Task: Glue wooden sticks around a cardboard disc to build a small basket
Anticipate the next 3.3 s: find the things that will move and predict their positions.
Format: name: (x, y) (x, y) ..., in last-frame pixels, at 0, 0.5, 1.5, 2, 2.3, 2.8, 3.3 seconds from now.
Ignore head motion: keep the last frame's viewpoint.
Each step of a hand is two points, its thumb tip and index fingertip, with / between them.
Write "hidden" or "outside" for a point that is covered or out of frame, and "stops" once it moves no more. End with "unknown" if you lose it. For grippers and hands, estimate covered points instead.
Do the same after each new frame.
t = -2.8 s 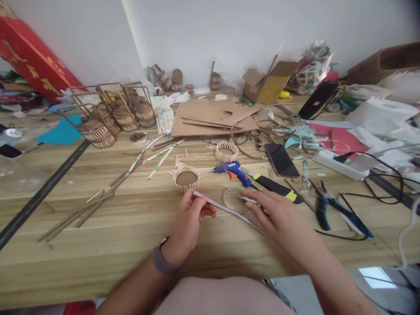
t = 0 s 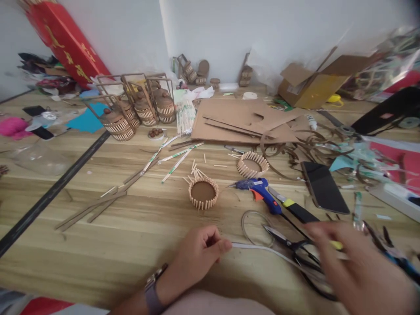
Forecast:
long thin pale cardboard strip: (270, 250) (264, 256) (271, 263) (270, 264) (264, 265) (248, 256) (270, 268)
left hand: (231, 240)/(218, 254) (228, 234)/(221, 250) (225, 238)/(224, 243) (226, 243)/(222, 245) (224, 244)/(221, 246) (220, 238)/(216, 242) (220, 242)/(221, 248)

